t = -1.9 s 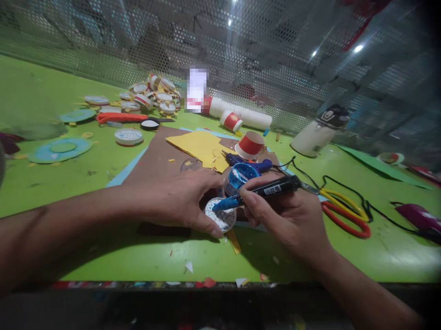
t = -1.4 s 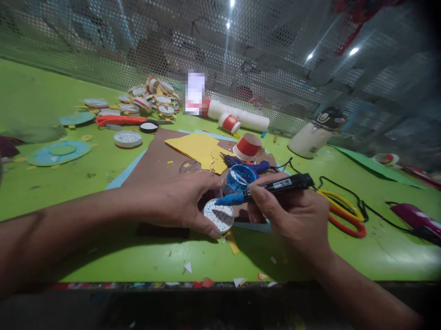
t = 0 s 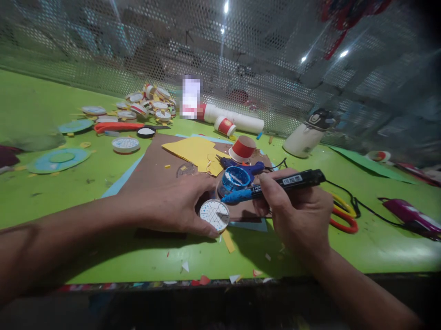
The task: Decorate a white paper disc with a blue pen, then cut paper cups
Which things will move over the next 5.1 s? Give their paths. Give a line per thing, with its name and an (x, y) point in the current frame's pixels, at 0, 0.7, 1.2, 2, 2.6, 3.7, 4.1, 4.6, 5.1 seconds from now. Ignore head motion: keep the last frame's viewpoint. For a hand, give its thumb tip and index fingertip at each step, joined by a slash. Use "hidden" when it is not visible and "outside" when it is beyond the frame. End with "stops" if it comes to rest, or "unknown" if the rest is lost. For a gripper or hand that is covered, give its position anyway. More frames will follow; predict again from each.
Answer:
black pen with blue tip: (271, 187) (264, 182) (252, 189) (245, 191) (253, 188) (248, 191) (258, 189) (256, 191) (251, 192)
right hand: (259, 178)/(261, 191) (260, 178)/(256, 179) (239, 191)/(240, 199) (233, 193)/(234, 199) (237, 190)/(238, 194) (233, 193)/(236, 201) (240, 190)/(244, 194) (241, 190)/(243, 196) (235, 193)/(238, 199)

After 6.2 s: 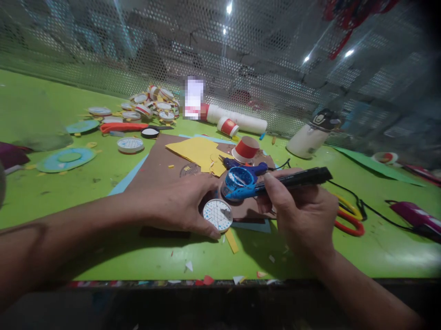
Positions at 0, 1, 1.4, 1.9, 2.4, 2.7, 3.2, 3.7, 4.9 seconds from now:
black pen with blue tip: (277, 184) (262, 169) (260, 170) (299, 164) (260, 188) (252, 189) (250, 190) (250, 192) (290, 176)
right hand: (263, 178)/(263, 185) (250, 170)/(249, 168) (252, 168)/(247, 174) (320, 145)/(296, 159) (253, 185)/(253, 192) (243, 187)/(244, 189) (242, 187)/(243, 190) (241, 190)/(243, 192) (298, 161)/(289, 169)

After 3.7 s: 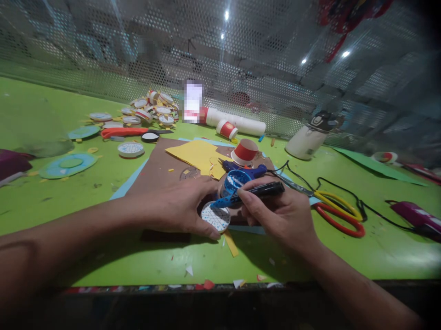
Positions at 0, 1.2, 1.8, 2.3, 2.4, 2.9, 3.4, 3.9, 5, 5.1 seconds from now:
black pen with blue tip: (248, 195) (287, 179) (271, 171) (267, 171) (259, 174) (276, 169) (264, 174) (306, 168) (251, 195) (250, 195)
right hand: (239, 193)/(241, 195) (294, 164)/(286, 172) (263, 164)/(264, 171) (254, 168)/(253, 176) (247, 173)/(247, 178) (272, 159)/(270, 169) (252, 171)/(253, 174) (322, 148)/(303, 162) (242, 191)/(244, 195) (242, 192)/(243, 194)

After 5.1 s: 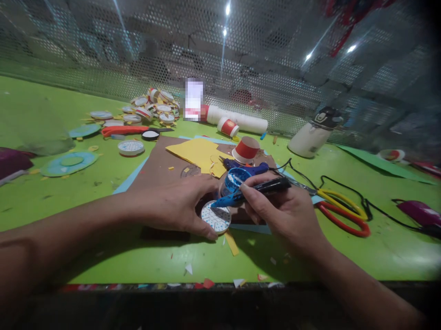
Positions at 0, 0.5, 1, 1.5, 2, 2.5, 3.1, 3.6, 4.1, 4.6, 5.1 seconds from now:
black pen with blue tip: (251, 193) (249, 194) (250, 198) (294, 181) (290, 175) (289, 177) (287, 176) (284, 182) (287, 187) (284, 185) (286, 179)
left hand: (218, 237)/(228, 208) (219, 238)/(224, 207) (218, 238)/(224, 208) (221, 237)/(224, 206) (220, 243)/(220, 207) (220, 245)/(224, 208) (218, 242)/(224, 205) (215, 243)/(221, 206) (211, 244)/(224, 205) (217, 240)/(227, 207) (216, 238)/(220, 208)
right hand: (242, 190)/(243, 193) (239, 191)/(241, 193) (237, 197)/(239, 199) (288, 165)/(290, 177) (300, 154)/(293, 168) (294, 160)/(289, 164) (295, 160)/(292, 164) (293, 163)/(290, 169) (294, 163)/(288, 181) (287, 163)/(282, 181) (292, 155)/(288, 173)

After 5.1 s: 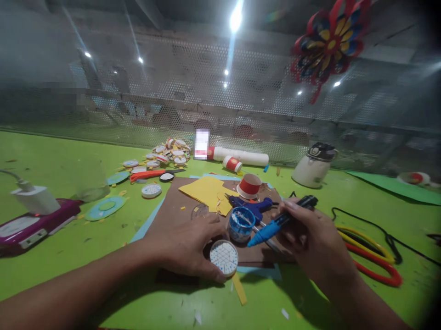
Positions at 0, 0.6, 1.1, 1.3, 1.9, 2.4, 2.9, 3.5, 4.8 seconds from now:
black pen with blue tip: (281, 221) (278, 224) (294, 225) (301, 233) (282, 236) (281, 239) (281, 238) (282, 238) (267, 238)
left hand: (225, 284)/(228, 249) (225, 283)/(231, 248) (227, 286)/(230, 250) (226, 289)/(228, 251) (228, 286)/(231, 249) (227, 288)/(229, 249) (227, 286)/(227, 249) (227, 286)/(226, 250) (229, 292)/(233, 254)
right hand: (282, 200)/(283, 215) (277, 204)/(280, 219) (291, 210)/(290, 209) (294, 210)/(295, 213) (271, 209)/(281, 229) (270, 212)/(279, 227) (271, 212)/(278, 227) (273, 215)/(281, 227) (259, 232)/(260, 234)

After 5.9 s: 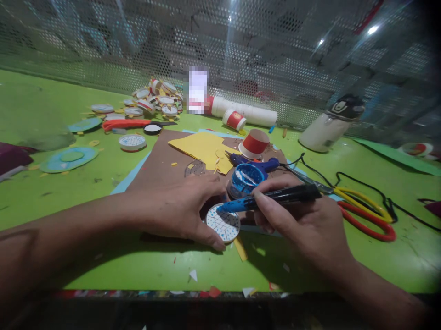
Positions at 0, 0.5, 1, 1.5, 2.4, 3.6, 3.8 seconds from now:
black pen with blue tip: (268, 199) (265, 200) (264, 202) (286, 195) (272, 194) (265, 197) (279, 194)
left hand: (226, 250)/(229, 212) (226, 250)/(229, 213) (226, 251)/(233, 211) (228, 249)/(231, 214) (230, 250)/(230, 212) (224, 242)/(233, 214) (224, 240)/(229, 214)
right hand: (255, 197)/(255, 202) (253, 199)/(252, 203) (249, 197)/(252, 204) (271, 187)/(275, 193) (261, 187)/(259, 198) (249, 192)/(253, 199) (266, 183)/(267, 194)

